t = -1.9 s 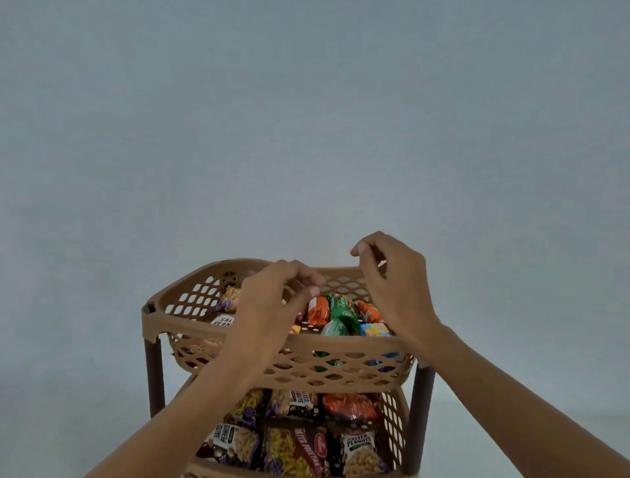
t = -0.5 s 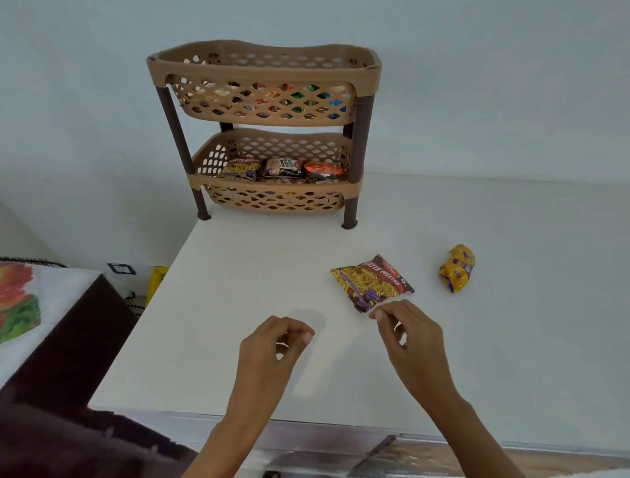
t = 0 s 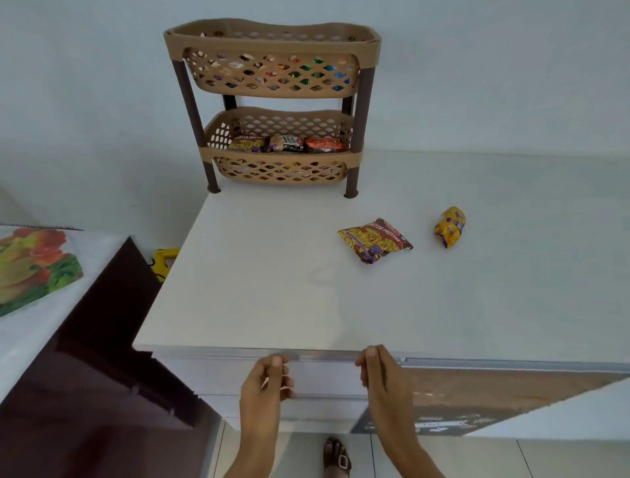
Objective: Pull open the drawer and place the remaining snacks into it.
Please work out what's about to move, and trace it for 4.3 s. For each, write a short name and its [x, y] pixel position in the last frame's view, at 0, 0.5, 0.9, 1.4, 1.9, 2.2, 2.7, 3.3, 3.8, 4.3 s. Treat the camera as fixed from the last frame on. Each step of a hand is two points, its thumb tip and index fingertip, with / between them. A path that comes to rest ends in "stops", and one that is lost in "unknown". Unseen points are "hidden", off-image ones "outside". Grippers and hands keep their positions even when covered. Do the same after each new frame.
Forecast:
white drawer: [276, 375] [276, 375] [281, 376] [277, 384] [274, 392] [268, 419] [262, 459] outside [255, 477] outside
left hand: [277, 359]/[291, 360] [245, 356]/[245, 350] [235, 352]/[231, 351] [229, 370]/[226, 378] [222, 386]/[222, 403] [208, 453]/[214, 454] outside outside outside [377, 373]/[380, 376]
right hand: [370, 348]/[354, 367] [367, 345]/[352, 348] [364, 343]/[352, 357] [356, 362]/[356, 378] [357, 382]/[357, 401] [362, 451]/[359, 467] outside outside outside [459, 396]/[457, 386]

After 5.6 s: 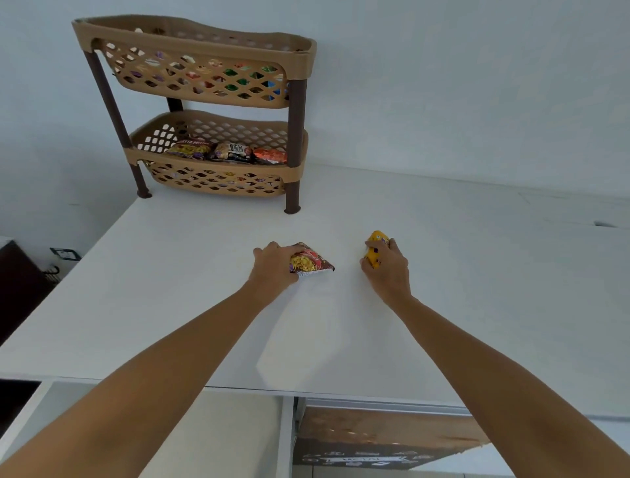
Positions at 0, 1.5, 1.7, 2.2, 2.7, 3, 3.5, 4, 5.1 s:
maroon and yellow snack packet: [306, 260] [176, 447] [182, 440] [174, 443] [152, 453] [152, 452] [151, 457] [155, 463] [155, 463]
small yellow biscuit packet: [376, 248] [262, 424] [265, 425] [249, 432] [196, 473] [219, 446] [229, 442] [227, 463] [227, 463]
white drawer: [157, 439] [157, 439] [157, 439] [157, 439] [157, 439] [157, 439] [157, 439] [157, 439] outside
left hand: [296, 270]/[302, 244] [160, 468]/[173, 430] [163, 460]/[171, 422] [166, 472]/[170, 423] outside/[143, 465] outside/[130, 468] outside outside outside
right hand: [366, 260]/[367, 245] [232, 459]/[245, 418] [236, 461]/[248, 421] [222, 468]/[232, 426] outside/[180, 477] outside/[210, 443] outside/[210, 453] outside/[198, 469] outside

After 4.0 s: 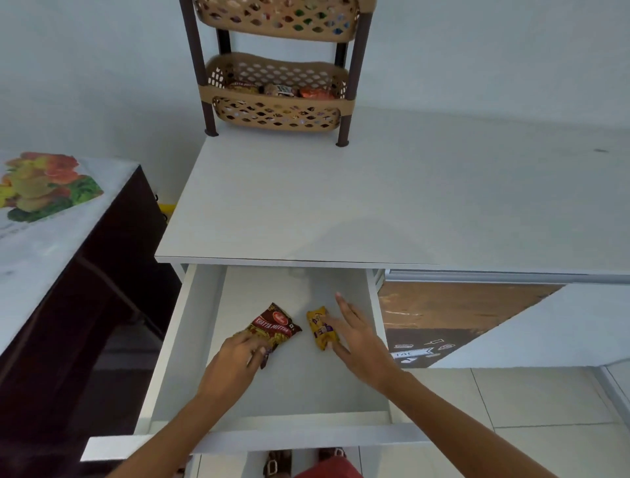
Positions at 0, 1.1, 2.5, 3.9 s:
white drawer: [271, 384] [274, 378] [274, 306] [284, 293]
left hand: [261, 344]/[268, 345] [270, 442]/[264, 413] [280, 302]/[276, 251] [268, 273]/[263, 256]
right hand: [332, 338]/[324, 314] [375, 438]/[364, 412] [343, 302]/[362, 252] [351, 275]/[356, 254]

